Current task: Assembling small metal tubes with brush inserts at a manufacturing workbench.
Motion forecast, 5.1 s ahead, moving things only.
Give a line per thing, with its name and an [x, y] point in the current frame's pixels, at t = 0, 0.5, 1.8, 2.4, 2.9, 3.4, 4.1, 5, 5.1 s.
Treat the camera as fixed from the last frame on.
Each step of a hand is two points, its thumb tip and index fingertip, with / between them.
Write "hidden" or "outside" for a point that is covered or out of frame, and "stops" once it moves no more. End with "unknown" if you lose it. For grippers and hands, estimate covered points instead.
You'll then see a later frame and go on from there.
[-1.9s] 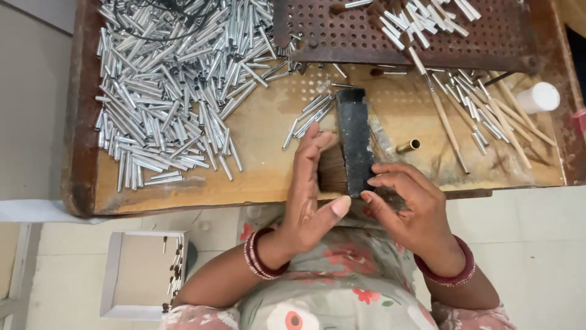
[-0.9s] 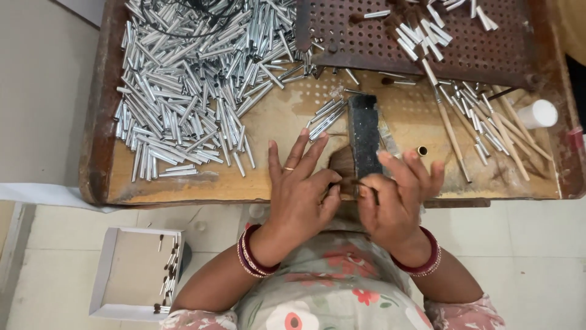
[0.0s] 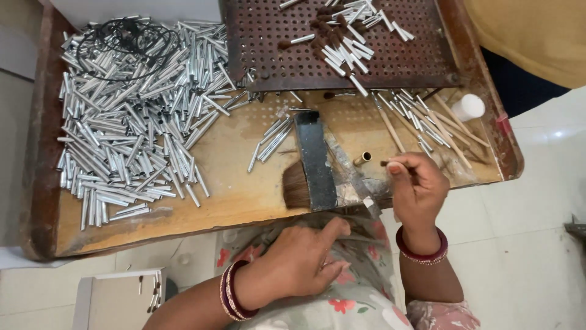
small brass shaping cup: [362, 159] hidden [372, 151] [371, 148] [358, 152] stops
tuft of brown bristles: [385, 163] [382, 156] [373, 150] [370, 148] [375, 168] [367, 198] [331, 204] [365, 198] [365, 202]
left hand: [349, 250]/[344, 229] [365, 162]/[387, 122] [263, 169]/[248, 160] [260, 170]/[247, 160] [322, 188]/[313, 167] [359, 201]/[356, 208] [331, 213]/[331, 219] [184, 130]/[180, 118] [197, 134]/[183, 122]
right hand: [401, 161]/[401, 162] [389, 149]/[389, 149] [361, 155]/[373, 145] [356, 159]/[371, 145] [383, 162]/[381, 161] [386, 208]/[378, 201] [338, 232]/[340, 197] [374, 193]/[376, 192] [372, 200]/[374, 195]

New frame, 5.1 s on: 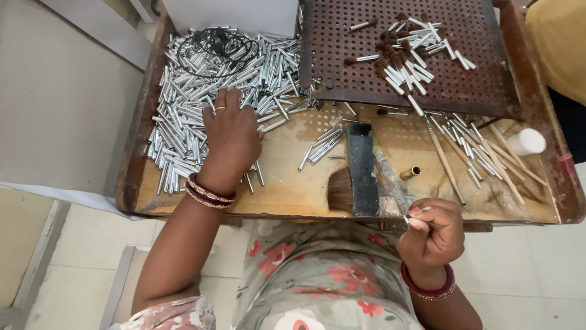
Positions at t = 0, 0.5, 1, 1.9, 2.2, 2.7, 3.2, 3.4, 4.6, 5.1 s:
metal-tipped wooden stick: [446, 165] [446, 165] [446, 165] [446, 165] [446, 165] [430, 154] [377, 212] [380, 209] [450, 161] [450, 161]
tuft of brown bristles: [408, 218] [400, 222] [392, 226] hidden hidden hidden hidden hidden hidden hidden
silver metal tube: hidden [392, 221] [389, 225] [384, 229] [381, 229] [331, 184] [329, 182] [334, 188] [368, 236] [378, 228]
left hand: [259, 134]/[250, 122] [374, 221]/[384, 210] [371, 227]/[380, 215] [373, 230]/[377, 221] [370, 227]/[378, 225] [330, 188]/[332, 181] [330, 187]/[333, 177] [335, 192]/[336, 189] [357, 216]/[358, 223] [379, 232]/[380, 238]
right hand: [416, 216]/[419, 214] [415, 226]/[408, 219] [401, 229]/[401, 225] [385, 278]/[395, 214] [384, 238]/[388, 220] [439, 168]/[449, 164] [394, 222]/[403, 220] [405, 210]/[409, 206] [372, 246]/[379, 240] [376, 253]/[388, 251]

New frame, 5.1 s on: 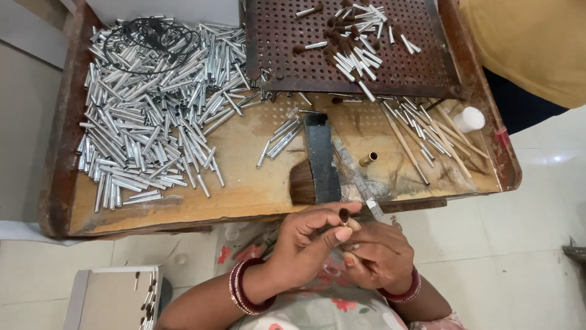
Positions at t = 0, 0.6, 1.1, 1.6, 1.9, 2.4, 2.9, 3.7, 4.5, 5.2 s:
silver metal tube: [345, 224] [392, 236] [388, 234] [345, 226] hidden hidden hidden hidden hidden hidden
tuft of brown bristles: hidden hidden hidden hidden hidden hidden hidden [331, 216] [382, 161] [375, 161]
left hand: [346, 229]/[348, 233] [359, 256]/[356, 240] [356, 246]/[350, 237] [354, 235]/[355, 228] [298, 185]/[290, 160] [326, 218]/[299, 165] [287, 214]/[280, 184] [322, 221]/[316, 212] [364, 227]/[353, 179] [365, 175]/[384, 125]
right hand: [347, 248]/[357, 245] [396, 237]/[395, 232] [391, 241]/[393, 234] [355, 241]/[354, 224] [391, 70]/[405, 46] [335, 217]/[340, 196] [309, 203]/[313, 203] [339, 217]/[347, 217] [390, 160]/[388, 158] [369, 186]/[387, 138]

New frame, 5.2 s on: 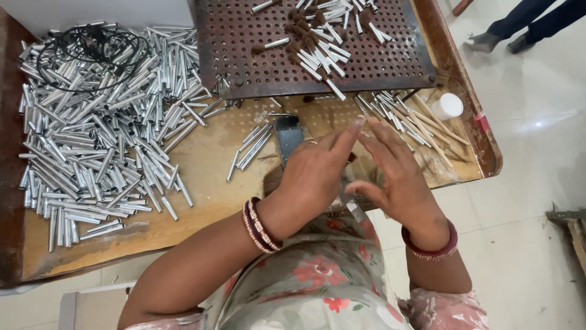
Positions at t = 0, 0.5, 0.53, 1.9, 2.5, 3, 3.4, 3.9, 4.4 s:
tuft of brown bristles: [351, 157] [356, 156] [356, 156] [352, 153] [355, 190] [340, 200] [340, 210] [361, 200] [363, 198]
left hand: [341, 171]/[356, 118] [301, 188]/[283, 154] [294, 190]/[276, 161] [256, 189]/[244, 183] [321, 200]/[314, 175] [334, 208]/[334, 213] [329, 210]/[328, 214] [180, 134]/[182, 129] [183, 123]/[185, 114]
right hand: [346, 183]/[360, 133] [347, 175]/[376, 134] [346, 172]/[369, 140] [342, 162]/[353, 149] [377, 188]/[370, 185] [354, 223]/[351, 192] [346, 205]/[350, 204] [372, 192]/[375, 188] [369, 193]/[372, 193]

